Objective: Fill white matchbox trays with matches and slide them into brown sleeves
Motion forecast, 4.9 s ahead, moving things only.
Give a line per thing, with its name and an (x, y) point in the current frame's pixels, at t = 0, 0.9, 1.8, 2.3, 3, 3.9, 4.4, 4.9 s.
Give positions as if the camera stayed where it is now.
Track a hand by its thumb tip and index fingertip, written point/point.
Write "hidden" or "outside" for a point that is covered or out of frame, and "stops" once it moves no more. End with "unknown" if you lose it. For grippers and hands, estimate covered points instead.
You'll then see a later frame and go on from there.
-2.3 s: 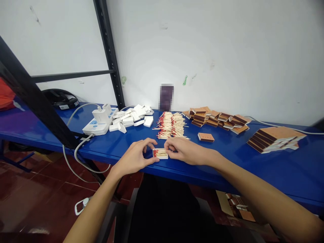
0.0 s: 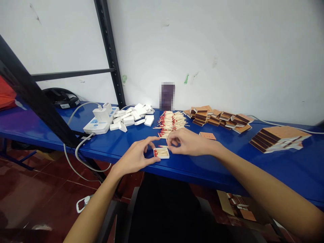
left hand: (161, 160)/(162, 141) (162, 164)/(163, 156) (161, 162)/(157, 152) (163, 164)/(159, 154) (162, 164)/(160, 153) (162, 164)/(160, 152) (162, 161)/(160, 149) (161, 160)/(162, 145)
right hand: (171, 148)/(172, 150) (164, 135)/(164, 137) (164, 144)/(160, 141) (163, 156)/(162, 157) (169, 142)/(172, 147) (168, 157)/(171, 157) (167, 161)/(164, 154) (169, 157)/(165, 147)

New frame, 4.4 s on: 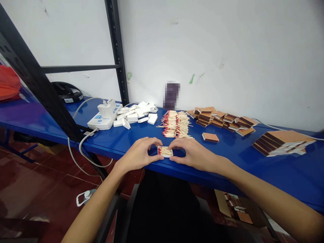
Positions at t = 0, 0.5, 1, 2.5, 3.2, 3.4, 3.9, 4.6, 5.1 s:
few red-tipped matches: hidden hidden hidden (182, 148) (183, 149) (183, 149) (183, 149) (167, 152) hidden
left hand: (165, 158)/(163, 147) (165, 157)/(165, 143) (165, 162)/(168, 148) (164, 160)/(167, 151) (164, 160)/(167, 152) (164, 160)/(167, 152) (164, 160)/(167, 151) (163, 159)/(168, 144) (165, 160)/(167, 153)
right hand: (169, 159)/(167, 152) (172, 155)/(169, 145) (172, 160)/(169, 150) (188, 148)/(186, 148) (184, 143)/(186, 147) (182, 145)/(183, 148) (184, 152)/(184, 150) (170, 154)/(173, 157) (190, 136)/(189, 138)

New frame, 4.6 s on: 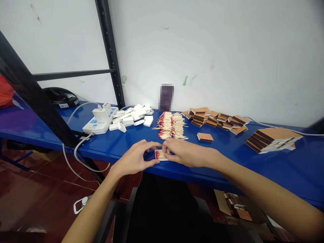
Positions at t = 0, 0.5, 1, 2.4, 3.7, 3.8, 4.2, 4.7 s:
brown matchbox sleeve: (205, 137) (205, 137) (205, 137) (205, 137) (176, 157) (176, 156) (175, 156) (163, 155)
left hand: (159, 161)/(163, 146) (161, 161)/(163, 154) (160, 160)/(167, 153) (158, 160)/(164, 148) (158, 157)/(162, 147) (158, 156)/(161, 145) (159, 158)/(162, 148) (160, 163)/(163, 148)
right hand: (166, 155)/(168, 158) (185, 137)/(184, 139) (188, 138)/(188, 141) (176, 146)/(175, 149) (174, 163)/(169, 151) (173, 163)/(169, 150) (173, 163)/(170, 154) (162, 164)/(156, 162)

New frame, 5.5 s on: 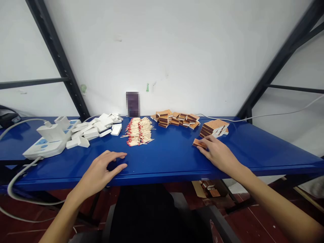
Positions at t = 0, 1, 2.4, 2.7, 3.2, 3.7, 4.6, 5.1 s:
white matchbox tray: hidden hidden (142, 161) (142, 161) (142, 161) (140, 161) (135, 161) (136, 160)
brown matchbox sleeve: hidden (191, 117) (172, 139) stops
left hand: (127, 164)/(127, 155) (106, 135)/(106, 132) (134, 159)/(136, 157) (132, 158)/(136, 158) (128, 157)/(134, 156) (138, 167)/(136, 160) (134, 164)/(132, 162) (134, 166)/(133, 159)
right hand: (199, 146)/(198, 144) (191, 117)/(189, 114) (153, 143)/(155, 146) (152, 142)/(155, 146) (150, 156)/(153, 159) (151, 149)/(152, 151) (145, 148)/(148, 148) (150, 151)/(151, 152)

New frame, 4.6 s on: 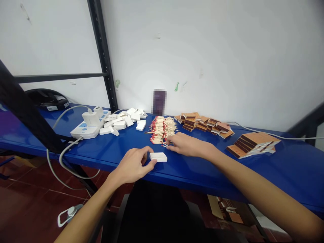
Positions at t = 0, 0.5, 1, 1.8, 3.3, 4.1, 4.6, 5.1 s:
white matchbox tray: (158, 157) (159, 157) (158, 156) (132, 146) (159, 157) stops
left hand: (156, 160)/(154, 158) (156, 163)/(155, 155) (156, 161)/(155, 154) (130, 150)/(129, 144) (155, 163)/(155, 157) stops
right hand: (168, 147)/(169, 148) (173, 151)/(174, 152) (158, 145)/(163, 148) (141, 149)/(148, 150) (171, 151)/(172, 153) (169, 152)/(169, 153) (171, 158)/(172, 160) (162, 151)/(164, 154)

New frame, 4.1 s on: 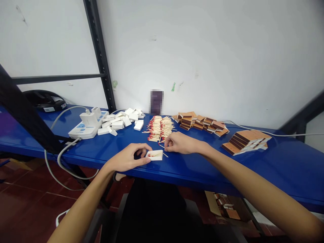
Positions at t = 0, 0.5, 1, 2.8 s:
right hand: (166, 150)/(167, 152) (168, 156)/(169, 158) (160, 150)/(162, 152) (155, 158)/(157, 159)

